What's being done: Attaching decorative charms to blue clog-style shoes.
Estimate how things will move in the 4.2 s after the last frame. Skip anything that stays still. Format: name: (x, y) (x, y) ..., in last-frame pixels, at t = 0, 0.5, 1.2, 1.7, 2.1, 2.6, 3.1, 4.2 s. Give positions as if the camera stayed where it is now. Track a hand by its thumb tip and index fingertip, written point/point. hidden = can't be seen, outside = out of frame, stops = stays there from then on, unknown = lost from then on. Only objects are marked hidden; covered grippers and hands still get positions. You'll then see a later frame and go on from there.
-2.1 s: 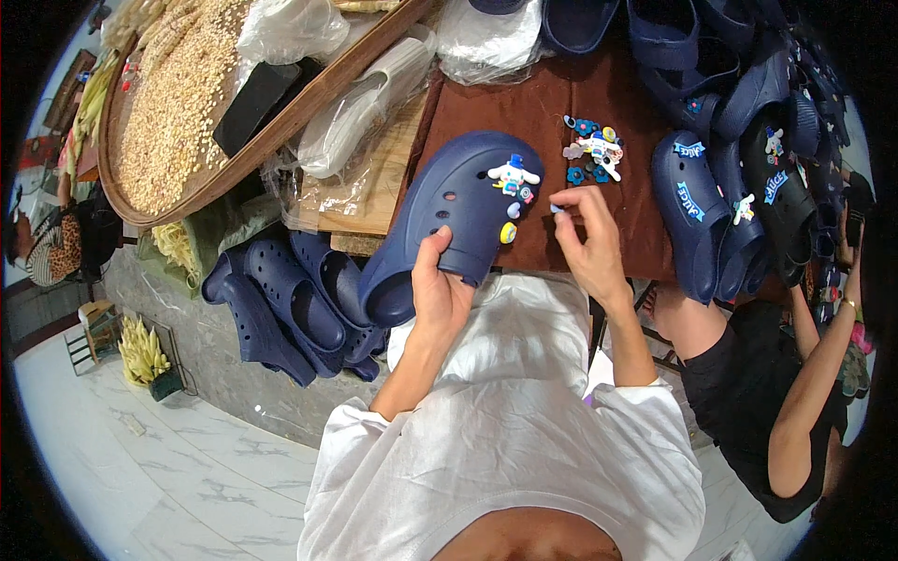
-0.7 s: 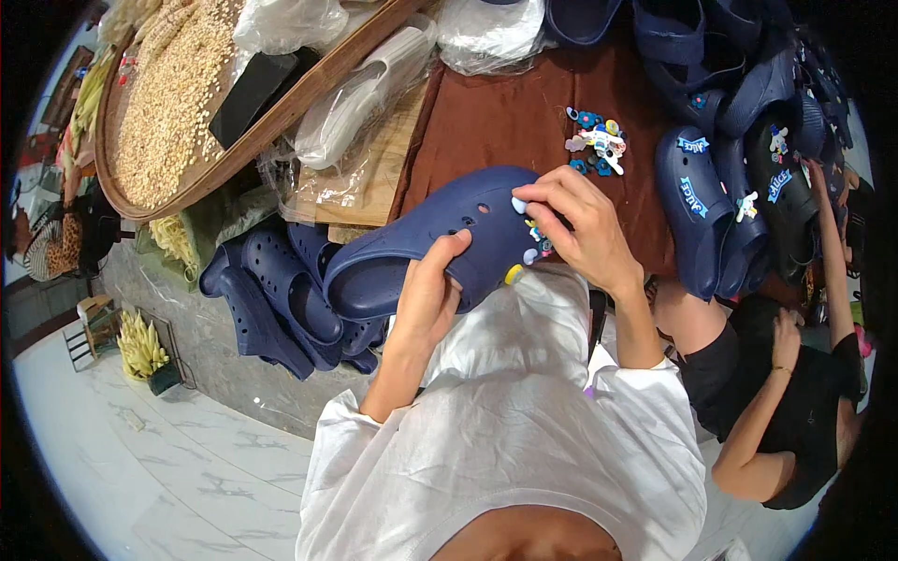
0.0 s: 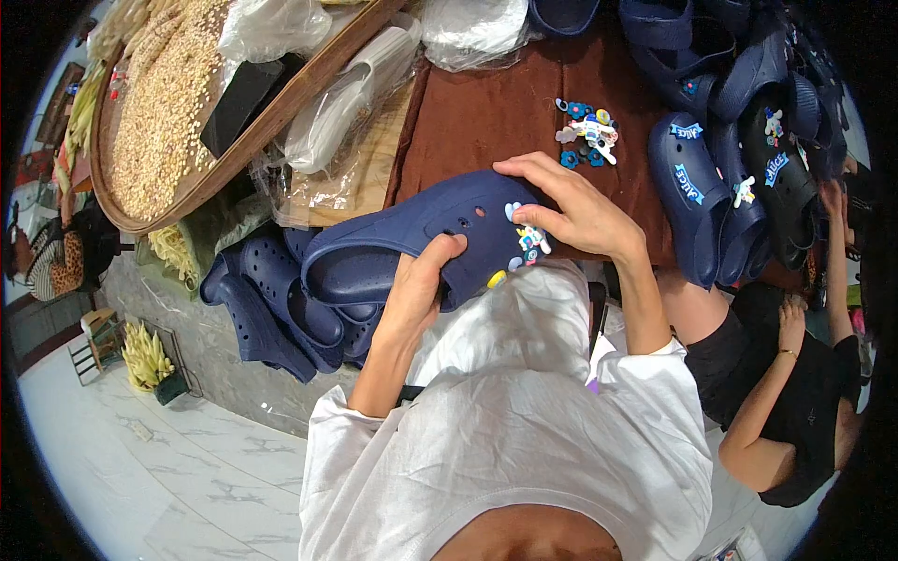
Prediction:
navy blue clog: (428, 238) (449, 233) (454, 228) (434, 215) (442, 214) (448, 210) stops
light blue heart charm: (512, 212) (497, 196) (494, 185) (441, 165) (451, 154) (465, 148) (466, 147) (479, 146)
multicolored flower charm: (584, 151) (584, 151) (584, 151) (584, 151) (584, 151) (585, 158) (486, 226) (485, 220)
left hand: (460, 238)/(470, 213) (437, 228)/(454, 211) (470, 258)/(449, 220) (429, 243)/(409, 217) (450, 235)/(428, 201) (465, 230)/(443, 191) (480, 239)/(454, 195) (488, 221)/(459, 201)
right hand: (517, 215)/(501, 170) (524, 182)/(514, 166) (560, 158)/(555, 149) (581, 170)/(585, 160) (590, 167)/(596, 153) (590, 159)/(593, 151) (494, 222)/(487, 210) (519, 229)/(517, 212)

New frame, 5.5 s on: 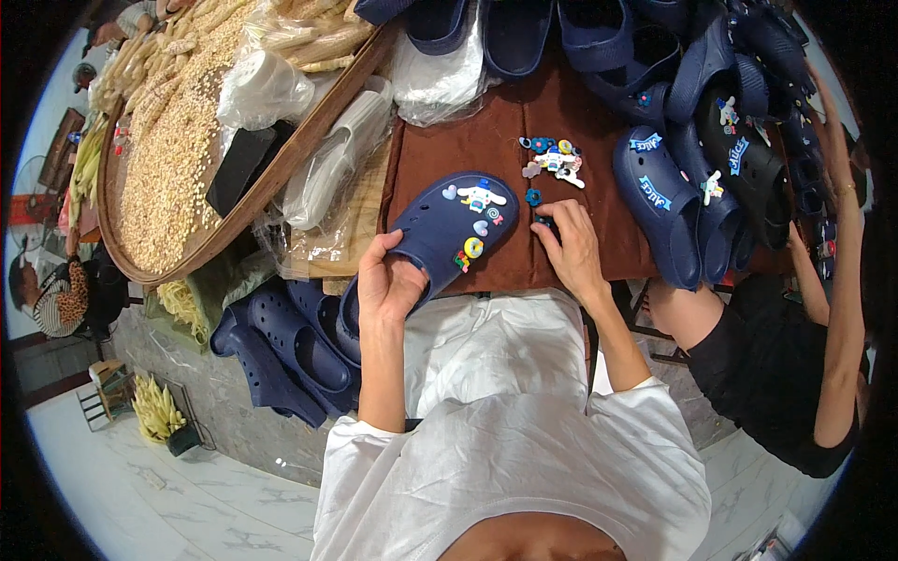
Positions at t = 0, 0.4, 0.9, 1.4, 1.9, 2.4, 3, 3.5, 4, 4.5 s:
navy blue clog: (435, 241) (441, 248) (433, 246) (430, 244) (431, 247) (430, 249) (432, 248) (428, 247) (437, 241) (463, 162)
light blue heart charm: (449, 192) (455, 205) (472, 206) (481, 206) (489, 206) (488, 211) (490, 215) (477, 183) (462, 149) (447, 115)
multicolored flower charm: (462, 261) (467, 281) (476, 279) hidden hidden hidden hidden hidden hidden (494, 201)
white cartoon dog charm: (558, 163) (558, 163) (553, 158) (432, 233) (444, 234) (439, 237) (446, 237) (446, 236) (442, 237) (420, 165)
left hand: (397, 233)/(417, 216) (403, 257)/(418, 231) (417, 253)/(425, 231) (418, 239)/(430, 228) (438, 243)/(427, 228) (442, 241)/(434, 226) (449, 243)/(438, 225) (411, 233)/(428, 224) (421, 236)/(430, 227) (396, 191)/(425, 170)
right hand: (542, 225)/(544, 213) (558, 167)/(561, 146) (565, 155)/(562, 146) (454, 230)/(445, 211) (462, 258)/(456, 241) (467, 261)/(455, 246) (476, 266)/(465, 251) (451, 253)/(455, 215) (452, 250)/(440, 217) (465, 299)/(483, 248)

